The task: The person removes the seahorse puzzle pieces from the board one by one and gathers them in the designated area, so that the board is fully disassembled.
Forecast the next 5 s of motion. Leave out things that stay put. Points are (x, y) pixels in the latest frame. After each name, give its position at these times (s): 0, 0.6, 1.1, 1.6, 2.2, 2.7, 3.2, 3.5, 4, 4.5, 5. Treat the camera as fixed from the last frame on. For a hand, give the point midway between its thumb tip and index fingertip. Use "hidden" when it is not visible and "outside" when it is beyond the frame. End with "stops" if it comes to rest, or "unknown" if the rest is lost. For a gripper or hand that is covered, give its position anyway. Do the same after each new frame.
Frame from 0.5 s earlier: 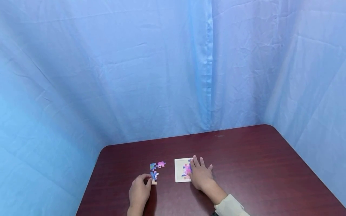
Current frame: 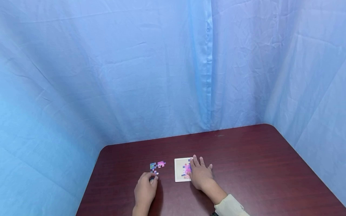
bright pink puzzle piece: (187, 169) (187, 169) (187, 169) (187, 169) (187, 169) (187, 169) (187, 169) (187, 169) (187, 170) (185, 169) (180, 170)
left hand: (160, 175) (177, 176) (183, 171) (186, 166) (187, 168) (186, 169) (186, 168) (186, 169) (186, 169) (185, 168) (180, 169)

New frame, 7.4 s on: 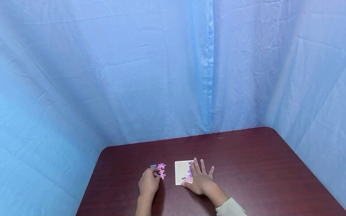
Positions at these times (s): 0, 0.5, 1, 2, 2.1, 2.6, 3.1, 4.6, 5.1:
left hand: (162, 172) (160, 172) (173, 172) (186, 176) (186, 176) (187, 177) (187, 177) (188, 175) (185, 173)

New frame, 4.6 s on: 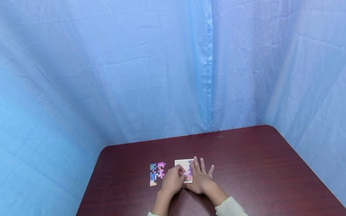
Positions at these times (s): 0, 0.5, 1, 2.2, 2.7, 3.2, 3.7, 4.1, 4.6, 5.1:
pink and peach puzzle piece: (188, 177) (185, 175) (180, 177) (164, 181) (162, 181) stops
left hand: (187, 173) (185, 172) (180, 173) (165, 177) (162, 177) (162, 176) (182, 180) (185, 182) stops

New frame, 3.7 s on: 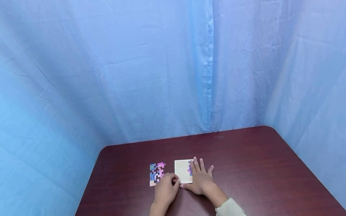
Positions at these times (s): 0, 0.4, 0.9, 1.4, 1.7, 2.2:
right hand: (189, 172) (190, 172) (193, 169) (196, 165) stops

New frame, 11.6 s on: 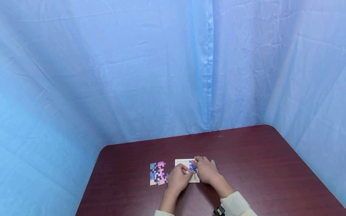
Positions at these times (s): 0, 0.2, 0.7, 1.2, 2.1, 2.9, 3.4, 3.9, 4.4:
blue-purple puzzle piece with pink tab: (192, 169) (190, 169) (181, 169) (172, 168) (168, 170) stops
left hand: (192, 171) (191, 170) (182, 169) (172, 169) (169, 169) (190, 170) (195, 164) stops

